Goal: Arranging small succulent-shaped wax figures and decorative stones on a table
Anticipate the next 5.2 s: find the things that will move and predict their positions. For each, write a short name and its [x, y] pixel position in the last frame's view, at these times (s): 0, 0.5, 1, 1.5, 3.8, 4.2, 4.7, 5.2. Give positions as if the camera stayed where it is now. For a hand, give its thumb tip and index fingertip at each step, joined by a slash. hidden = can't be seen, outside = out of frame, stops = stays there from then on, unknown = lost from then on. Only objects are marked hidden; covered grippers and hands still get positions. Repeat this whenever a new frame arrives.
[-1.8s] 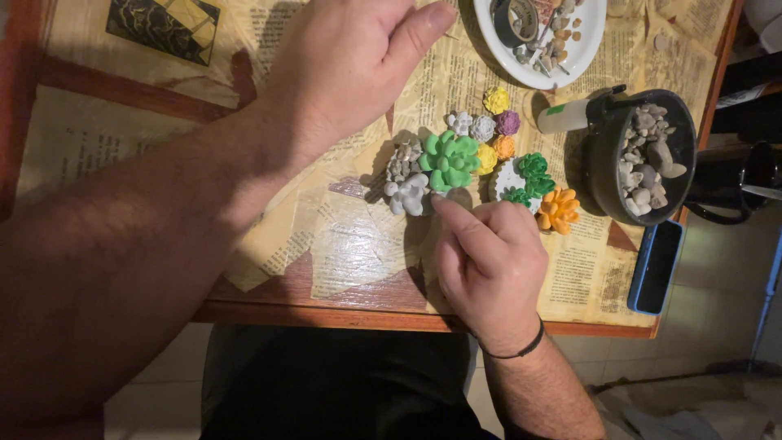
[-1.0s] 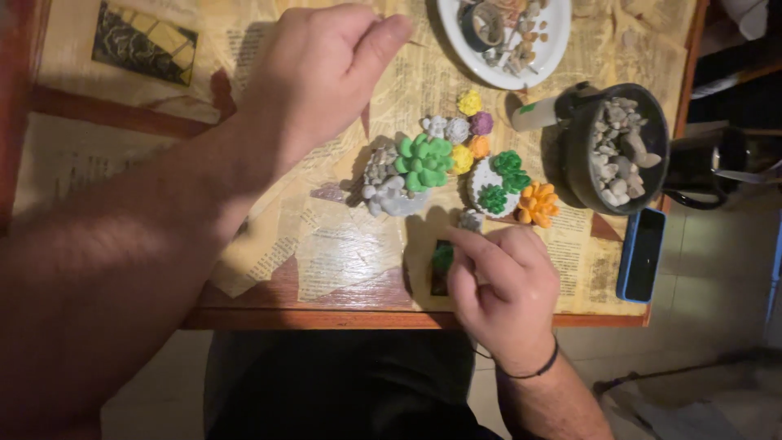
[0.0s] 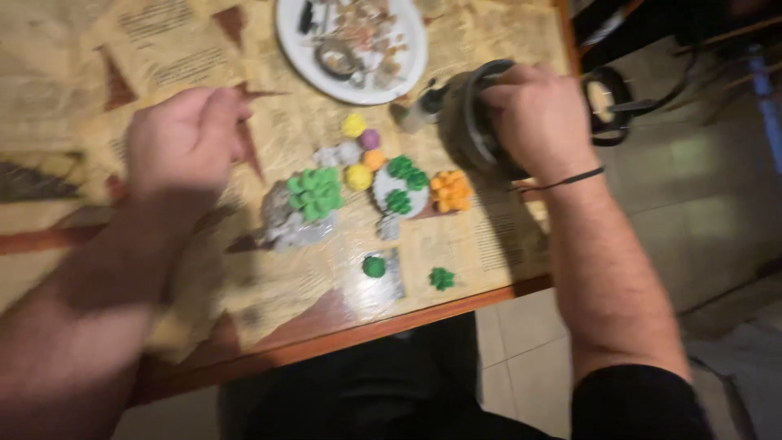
left hand: [231, 90]/[252, 117] [234, 89]/[251, 125] [235, 85]/[248, 115] [236, 84]/[251, 111] [247, 83]/[237, 88] [246, 79]/[240, 83] [253, 75]/[234, 123] [252, 75]/[235, 128]
right hand: [500, 109]/[490, 107] [504, 98]/[499, 81] [503, 103]/[494, 98] [508, 102]/[514, 90] [343, 226]/[333, 233] [361, 240]/[336, 232] [351, 234]/[334, 226] [356, 232]/[336, 220]

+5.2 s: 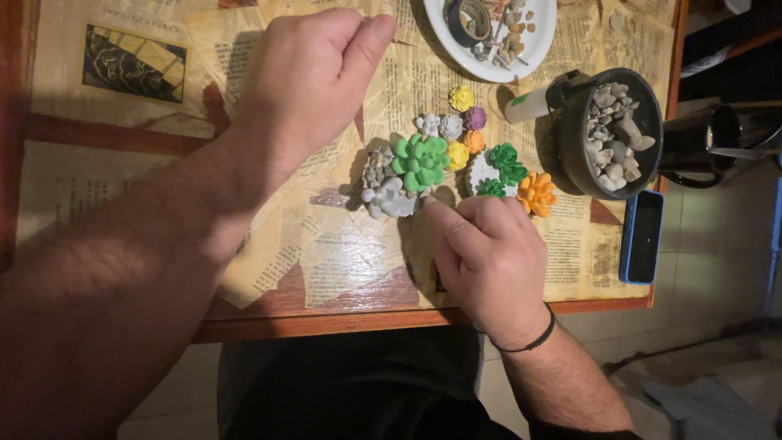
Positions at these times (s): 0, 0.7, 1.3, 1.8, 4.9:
left hand: [389, 22]/[347, 76] [387, 23]/[339, 71] [377, 29]/[368, 86] [374, 24]/[377, 56] unknown
right hand: [443, 219]/[428, 202] [440, 221]/[427, 203] [432, 225]/[433, 204] [488, 228]/[476, 212] [421, 213]/[421, 210]

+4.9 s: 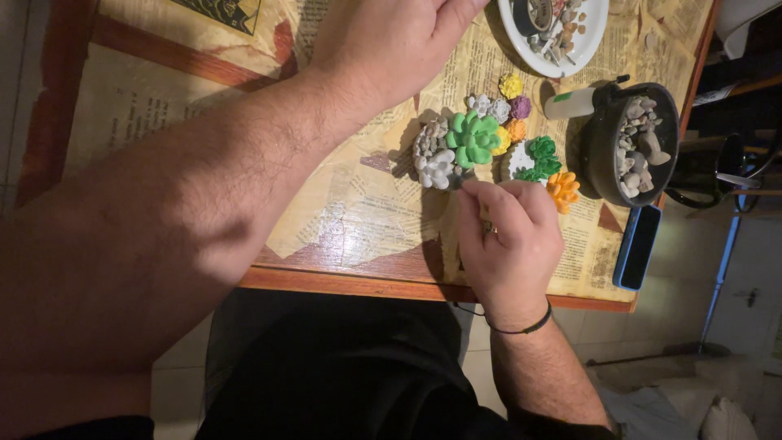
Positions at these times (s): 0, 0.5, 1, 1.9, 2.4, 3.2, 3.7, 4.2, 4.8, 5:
right hand: [467, 189]/[470, 185] [470, 182]/[471, 179] [468, 182]/[469, 177] [467, 203]/[468, 184] [497, 228]/[497, 206] [641, 133]/[634, 124] [626, 126]/[627, 124] [615, 124]/[627, 121] [615, 123]/[625, 124] [621, 129]/[627, 124]

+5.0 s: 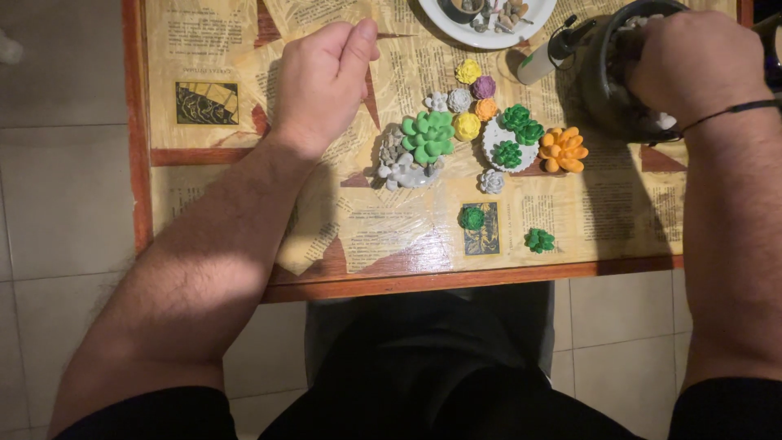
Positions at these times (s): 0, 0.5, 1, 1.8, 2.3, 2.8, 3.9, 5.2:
small gray-brown pebble: hidden hidden [443, 189] [440, 176] [442, 170] [441, 170] [441, 164] hidden
right hand: [643, 58]/[656, 48] [671, 67]/[659, 62] [458, 188]/[455, 190] [452, 175]/[457, 180] [445, 174]/[457, 177] [447, 175]/[456, 177] [449, 179]/[446, 171] [477, 191]/[466, 181]

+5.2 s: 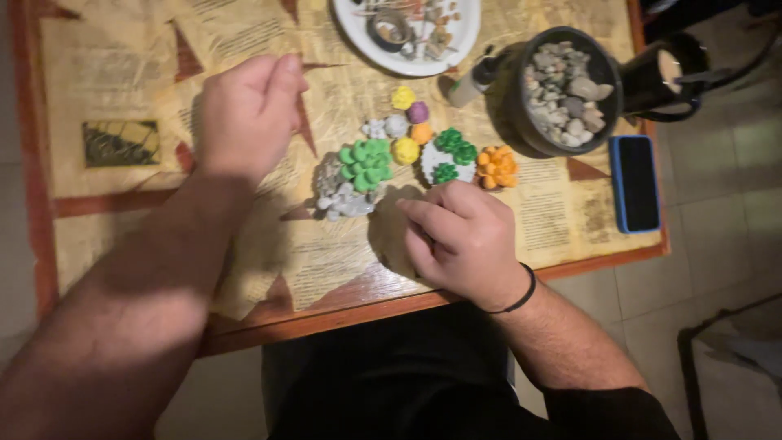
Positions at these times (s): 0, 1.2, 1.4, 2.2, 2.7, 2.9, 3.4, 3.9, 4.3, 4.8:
small whitish pebble: hidden hidden hidden [388, 213] [366, 213] [362, 213] hidden hidden hidden hidden
left hand: [292, 58]/[305, 94] [287, 60]/[303, 98] [287, 60]/[301, 97] [293, 57]/[304, 96] [300, 52]/[283, 97] [298, 52]/[281, 98] [295, 53]/[297, 102] [292, 57]/[306, 98] stops
right hand: [413, 215]/[402, 206] [556, 72]/[559, 53] [563, 61]/[579, 59] [393, 220]/[396, 215] [370, 219]/[378, 215] [365, 214]/[375, 221] [374, 227]/[368, 218] [370, 222]/[364, 203] stops

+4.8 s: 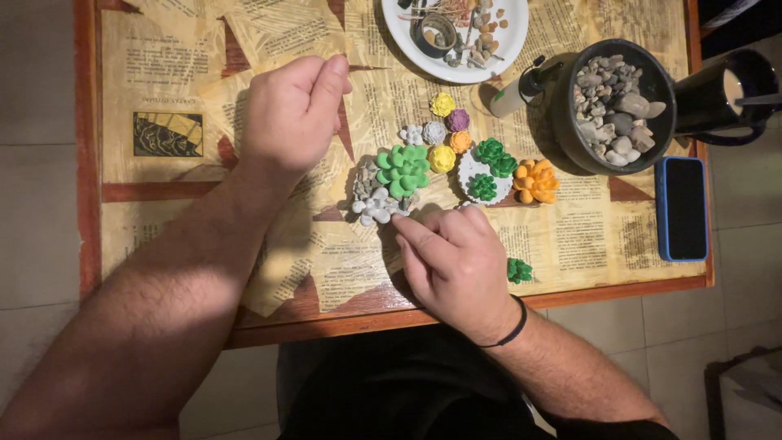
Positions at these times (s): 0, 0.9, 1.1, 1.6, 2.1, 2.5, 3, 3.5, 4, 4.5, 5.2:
left hand: [341, 62]/[346, 104] [340, 61]/[345, 102] [339, 61]/[338, 106] [366, 208]/[375, 188] [365, 220]/[371, 214] [359, 220]/[368, 213] [363, 219]/[368, 214] [370, 184]/[368, 189] [355, 109]/[342, 125] [349, 101]/[341, 122] [356, 114]/[339, 130]
right hand: [400, 237]/[395, 218] [402, 235]/[395, 216] [401, 234]/[393, 215] [402, 234]/[394, 216] [398, 235]/[386, 221] [399, 237]/[386, 223] [398, 235]/[385, 221] [435, 254]/[427, 246] [472, 285]/[487, 284] [544, 210]/[557, 213] [469, 45]/[462, 40]

